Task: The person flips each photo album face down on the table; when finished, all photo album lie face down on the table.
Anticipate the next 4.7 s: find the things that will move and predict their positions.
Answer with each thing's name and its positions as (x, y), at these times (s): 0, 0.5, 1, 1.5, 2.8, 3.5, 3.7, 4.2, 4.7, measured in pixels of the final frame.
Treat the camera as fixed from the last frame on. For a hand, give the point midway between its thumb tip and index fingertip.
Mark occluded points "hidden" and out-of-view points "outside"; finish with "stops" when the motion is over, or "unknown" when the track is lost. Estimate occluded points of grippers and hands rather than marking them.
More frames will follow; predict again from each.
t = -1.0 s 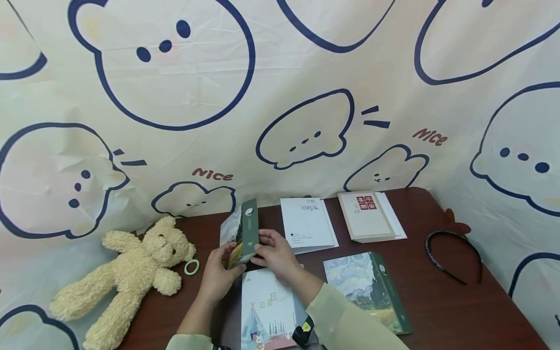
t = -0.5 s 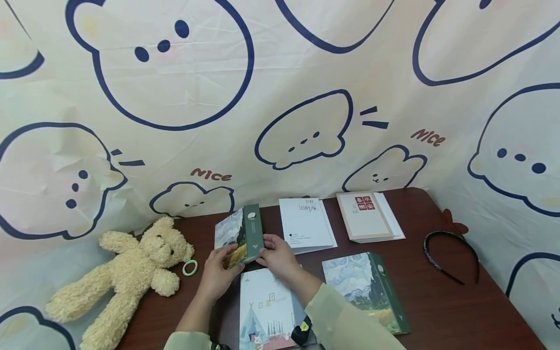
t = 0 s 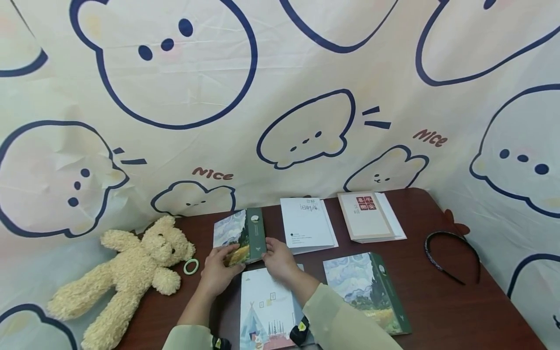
left hand: (235, 256) (236, 256) (237, 257) (242, 253) (268, 243) (279, 237) (282, 237) (285, 237) (280, 238)
right hand: (258, 246) (259, 245) (259, 243) (262, 246) (296, 237) (309, 230) (312, 227) (312, 227) (307, 227)

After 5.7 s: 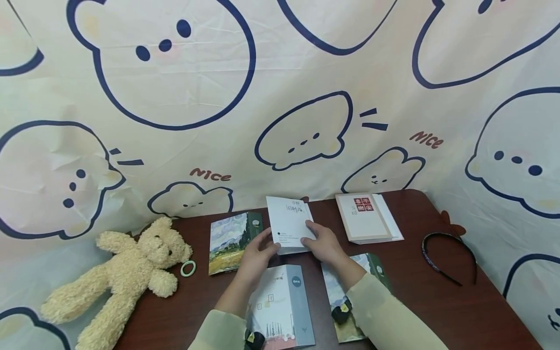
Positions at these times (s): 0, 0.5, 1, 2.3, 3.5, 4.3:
white photo album: (291, 224) (287, 222) (281, 222) (267, 223) (280, 222) (294, 224)
left hand: (270, 236) (267, 233) (265, 230) (258, 229) (273, 238) (285, 247)
right hand: (299, 229) (295, 231) (289, 231) (269, 234) (284, 219) (303, 219)

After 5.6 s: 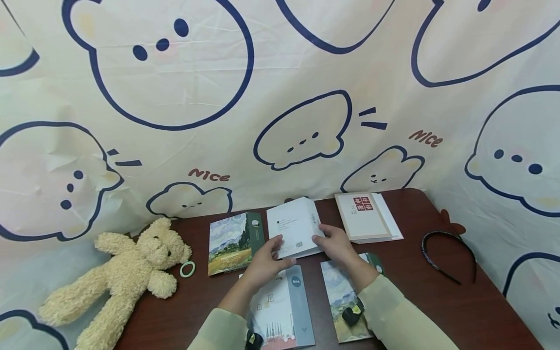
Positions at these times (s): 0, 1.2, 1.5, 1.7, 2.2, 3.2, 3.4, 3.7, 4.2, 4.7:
beige photo album with red characters: (366, 217) (366, 217) (366, 217) (366, 217) (366, 217) (364, 217) (363, 217) (363, 217) (358, 219) (354, 220)
left hand: (283, 247) (290, 242) (300, 240) (311, 239) (330, 239) (342, 234) (343, 234) (345, 234) (340, 235) (336, 235)
right hand: (311, 231) (315, 230) (329, 226) (341, 225) (361, 225) (375, 225) (376, 226) (376, 226) (371, 228) (366, 229)

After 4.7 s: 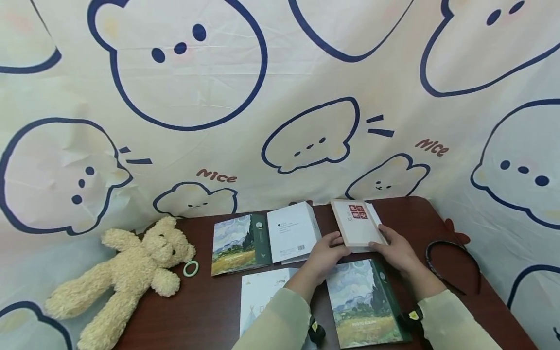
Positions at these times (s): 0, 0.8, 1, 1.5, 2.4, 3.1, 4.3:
beige photo album with red characters: (358, 225) (353, 220) (351, 219) (344, 218) (338, 217) (343, 217) (352, 220)
left hand: (340, 240) (336, 231) (334, 231) (328, 228) (330, 225) (334, 225) (342, 241)
right hand: (370, 234) (361, 233) (358, 232) (348, 232) (340, 233) (346, 224) (363, 218)

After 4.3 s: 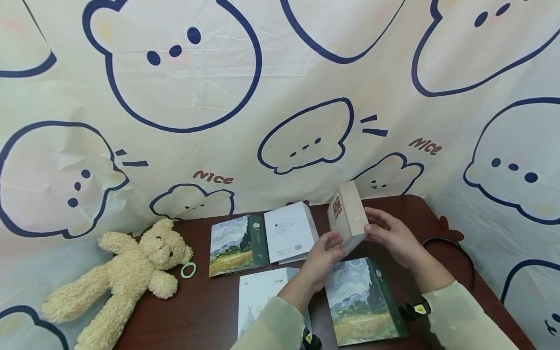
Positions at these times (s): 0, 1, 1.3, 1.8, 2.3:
right hand: (359, 217) (369, 222) (372, 224) (370, 229) (371, 230)

